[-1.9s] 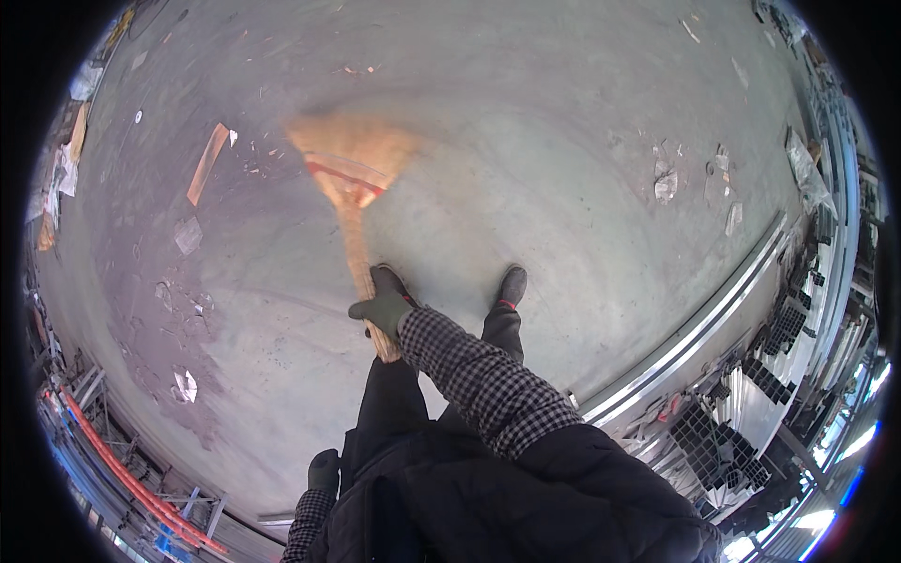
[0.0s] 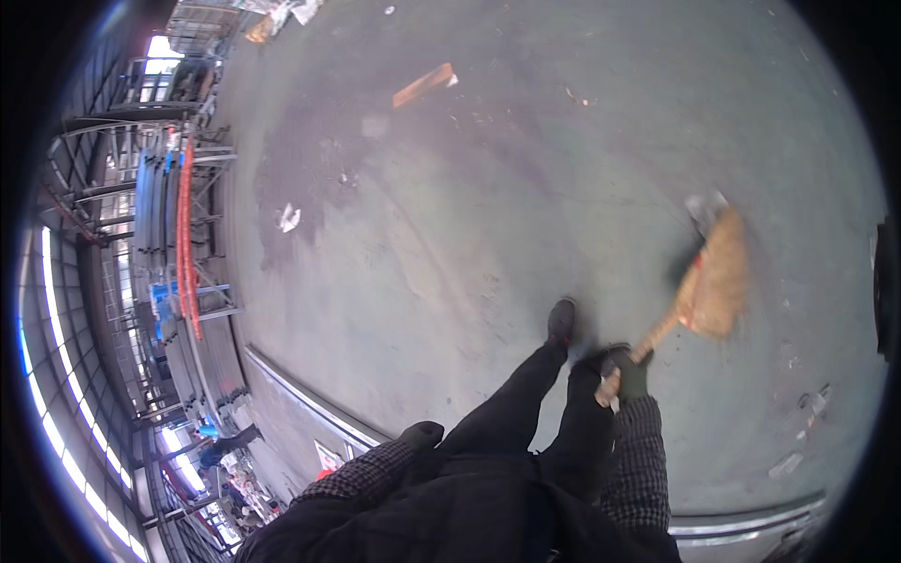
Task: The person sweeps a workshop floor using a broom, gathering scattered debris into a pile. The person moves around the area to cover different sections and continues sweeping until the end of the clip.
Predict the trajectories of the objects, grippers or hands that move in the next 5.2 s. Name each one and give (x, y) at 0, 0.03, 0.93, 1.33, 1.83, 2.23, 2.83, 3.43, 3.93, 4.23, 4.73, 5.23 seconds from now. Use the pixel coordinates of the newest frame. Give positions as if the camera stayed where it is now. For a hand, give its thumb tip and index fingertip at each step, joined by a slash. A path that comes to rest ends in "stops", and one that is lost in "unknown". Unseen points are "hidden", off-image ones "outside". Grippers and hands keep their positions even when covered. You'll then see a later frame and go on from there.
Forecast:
straw broom: (693, 293) (685, 282) (764, 382) (737, 505) (760, 406) (782, 328) (736, 489) (782, 307) (805, 459) (771, 515) (799, 444) (830, 308)
clear plastic wrapper: (786, 464) (786, 464) (786, 464) (786, 464) (786, 464) (786, 464) (786, 464) (786, 464) (786, 464) (786, 464) (840, 420) hidden
small crumpled plastic scrap: (703, 211) (693, 199) (506, 112) (506, 112) (506, 112) (506, 112) (506, 112) (506, 112) (506, 112) (506, 112) hidden hidden
left hand: (441, 433)/(441, 433) (442, 435)/(440, 435) (455, 385)/(448, 386) (527, 416)/(518, 414) (551, 431)/(538, 438) (539, 408)/(528, 417) (568, 404)/(554, 400) (558, 403)/(547, 414) (635, 376)/(622, 383) (671, 406)/(660, 406) (684, 446)/(672, 441) (658, 427)/(643, 436)
right hand: (619, 362)/(641, 355) (612, 355)/(634, 347) (674, 425)/(693, 425) (716, 493)/(712, 496) (702, 421)/(706, 424) (717, 402)/(725, 384) (714, 476)/(708, 475) (730, 388)/(731, 363) (756, 477)/(759, 477) (762, 503)/(757, 505) (769, 450)/(764, 456) (796, 380)/(794, 358)

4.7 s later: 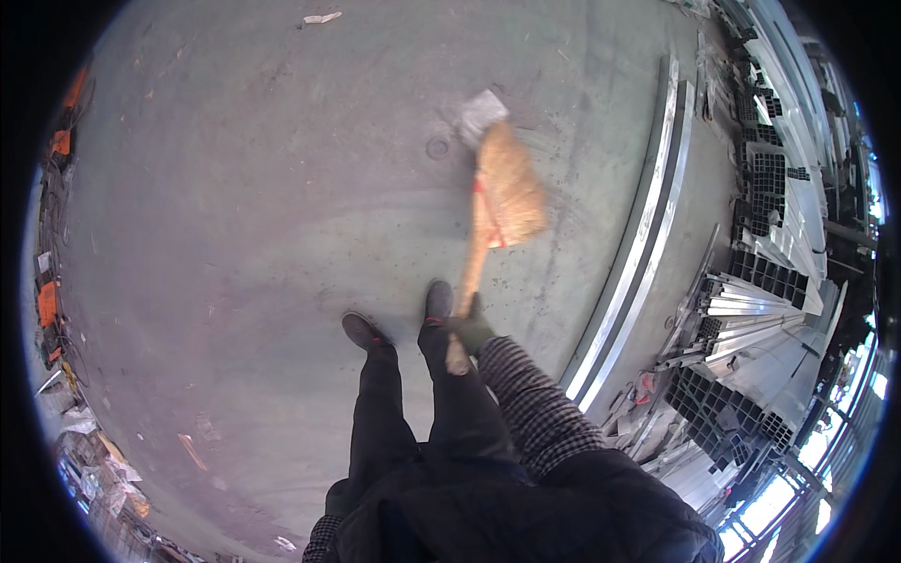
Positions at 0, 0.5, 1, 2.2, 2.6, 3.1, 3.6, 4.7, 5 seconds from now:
straw broom: (489, 220) (246, 289) (383, 152) (305, 188) (204, 291) (512, 161) (300, 275) (490, 39) (582, 86)
clear plastic wrapper: (484, 113) (214, 143) stops
left hand: (352, 485)/(354, 483) (338, 493)/(347, 499) (354, 476)/(357, 478) (410, 485)/(408, 480) (393, 478)/(401, 477) (402, 453)/(405, 453) (408, 457)/(407, 452) (359, 417)/(363, 419) (356, 375)/(369, 387)
right hand: (444, 323)/(478, 296) (292, 390)/(300, 341) (416, 329)/(436, 278) (339, 305)/(354, 254) (312, 367)/(315, 321) (509, 216)/(516, 221) (319, 333)/(333, 337) (481, 139)/(493, 133) (553, 109)/(546, 118)

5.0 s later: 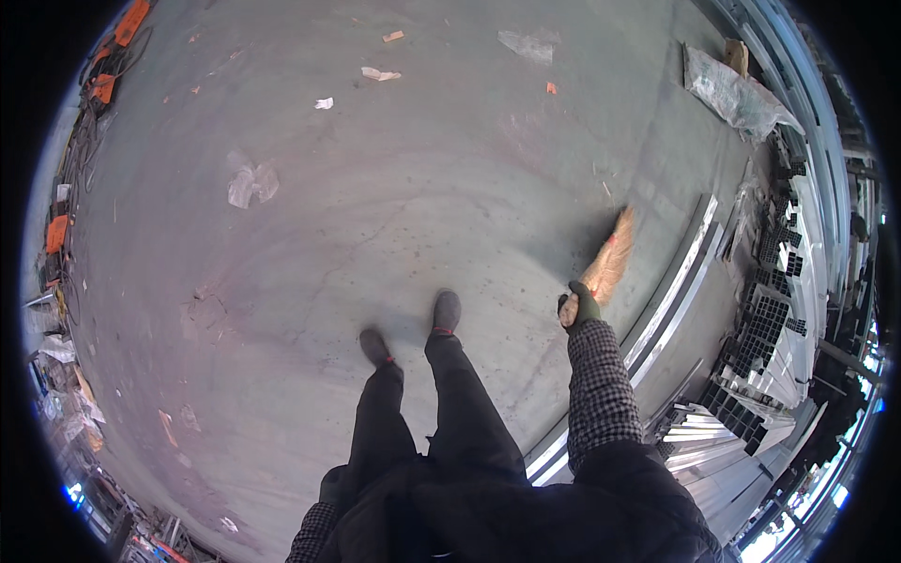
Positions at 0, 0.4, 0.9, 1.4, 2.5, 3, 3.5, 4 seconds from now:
straw broom: (605, 267) (446, 213) (312, 195) (655, 189) (283, 192) (462, 197) (260, 167) (646, 87)
clear plastic wrapper: (251, 183) (251, 183) (210, 179) (224, 152) (190, 167) (199, 188) stops
left hand: (349, 468)/(356, 474) (353, 453)/(356, 460) (345, 450)/(350, 449) (383, 412)/(378, 418) (373, 431)/(382, 437) (386, 427)/(391, 429) (358, 406)/(369, 417) (384, 347)/(380, 356)
right hand: (570, 284)/(560, 291) (417, 327)/(447, 302) (364, 330)/(378, 277) (621, 232)/(626, 232) (359, 299)/(369, 252) (434, 280)/(448, 276) (348, 239)/(347, 257) (622, 155)/(623, 156)

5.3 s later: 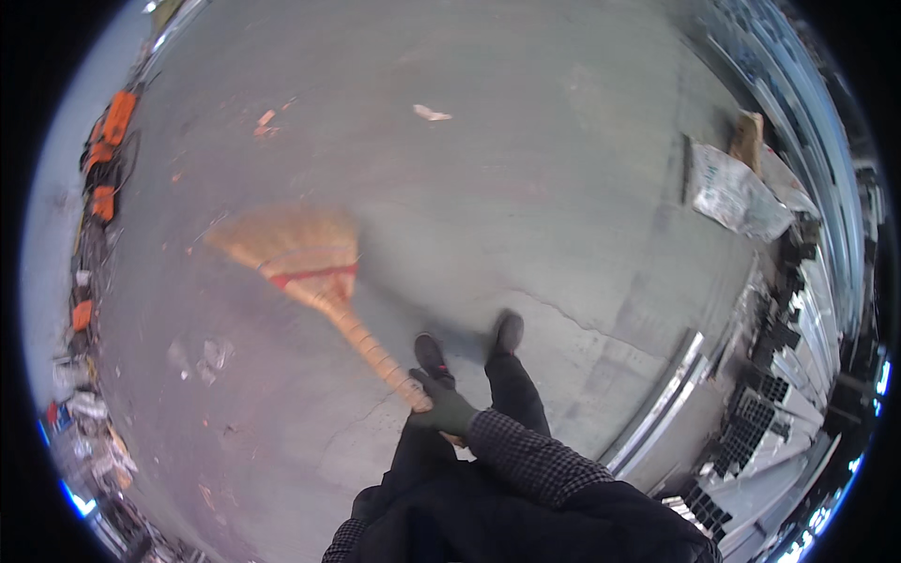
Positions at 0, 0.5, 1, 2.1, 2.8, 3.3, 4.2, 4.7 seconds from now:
straw broom: (318, 286) (680, 254) (508, 213) (663, 122) (382, 111) (495, 16) (511, 53) outside
left hand: (384, 492)/(387, 495) (418, 457)/(412, 460) (460, 434)/(463, 438) (506, 327)/(508, 345) (531, 335)/(507, 320) (533, 258)/(525, 271) (559, 183)/(550, 192) (553, 143)/(543, 148)
right hand: (416, 417)/(416, 372) (649, 279)/(647, 284) (497, 315)/(503, 310) (649, 142)/(652, 152) (440, 153)/(435, 160) (555, 78)/(554, 74) (529, 96)/(540, 107) (516, 15)/(505, 12)

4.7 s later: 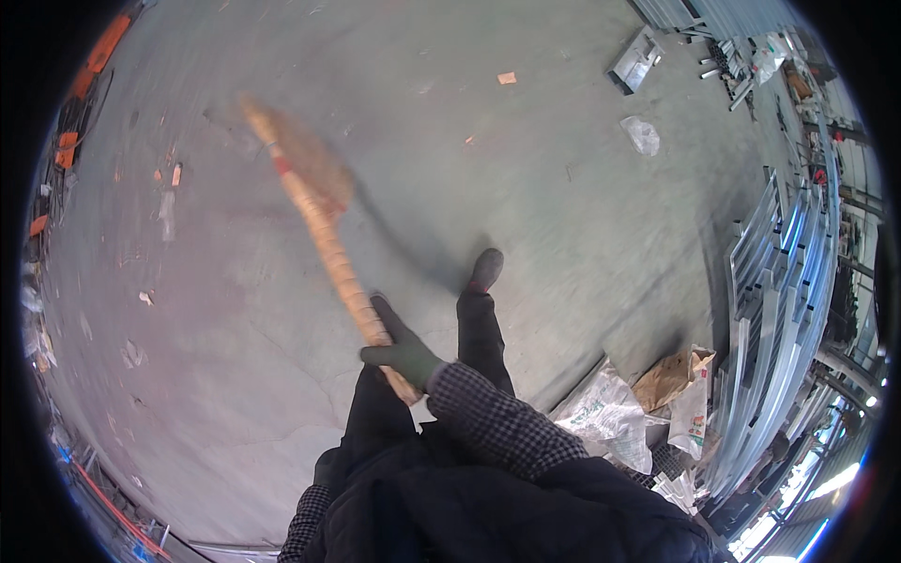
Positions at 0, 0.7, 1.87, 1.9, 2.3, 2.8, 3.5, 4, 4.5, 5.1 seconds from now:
straw broom: (310, 201) (642, 224) (698, 84) (704, 87) (668, 144) (575, 72) (719, 79) (709, 76) (697, 115) (671, 93)
crumpled clear plastic bag: (641, 135) (641, 135) (641, 135) (641, 135) (624, 129) (453, 76) (361, 78) stops
left hand: (350, 459)/(347, 449) (414, 422)/(408, 419) (478, 328)/(463, 333) (480, 333)/(465, 338) (519, 323)/(509, 325) (503, 284)/(498, 291) (562, 168)/(547, 174) (629, 160)/(615, 173) (626, 178)/(618, 193) (631, 221)/(622, 232)
right hand: (366, 351)/(383, 293) (609, 238)/(609, 244) (683, 141)/(686, 139) (687, 140)/(690, 138) (649, 180)/(654, 183) (618, 148)/(594, 153) (724, 126)/(714, 125) (700, 101)/(701, 105) (697, 155)/(694, 155) (678, 124)/(678, 141)

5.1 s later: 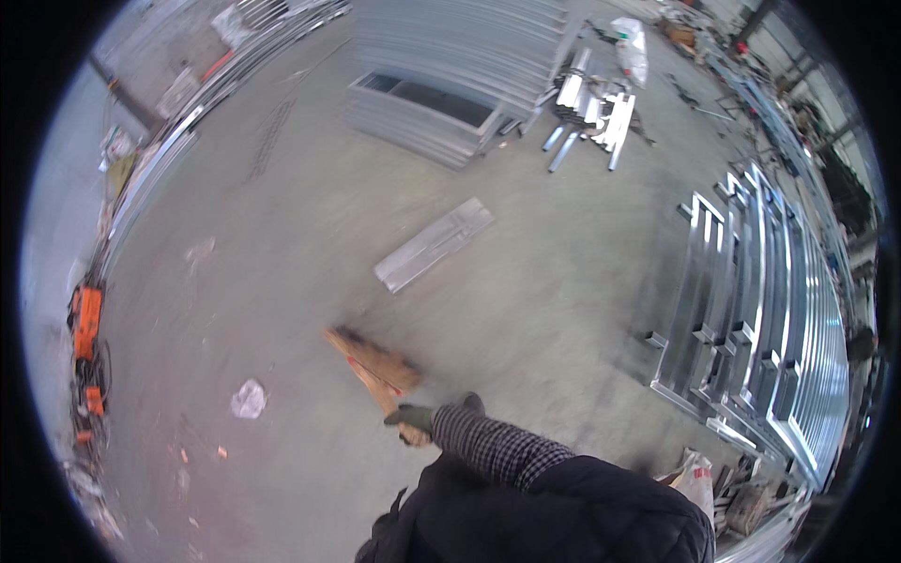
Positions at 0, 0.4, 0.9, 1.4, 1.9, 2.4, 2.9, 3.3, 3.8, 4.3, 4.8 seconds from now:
straw broom: (379, 381) (313, 330) (339, 244) (346, 226) (410, 191) (480, 176) (438, 168) (370, 234) (276, 287) (421, 215) (399, 277)
left hand: (394, 507)/(399, 510) (392, 482)/(397, 482) (358, 404)/(364, 406) (345, 374)/(351, 377) (370, 361)/(374, 366) (382, 305)/(388, 314) (389, 410)/(397, 418) (394, 490)/(397, 493) (371, 492)/(373, 493) (367, 503)/(366, 503) (354, 512)/(355, 513)
right hand: (387, 422)/(398, 435) (376, 387)/(389, 401) (408, 248)/(413, 273) (390, 227)/(397, 248) (468, 211)/(461, 230) (527, 220)/(522, 221) (448, 210)/(459, 205) (374, 295)/(393, 293) (329, 352)/(335, 329) (444, 296)/(464, 276) (388, 349)/(401, 349)

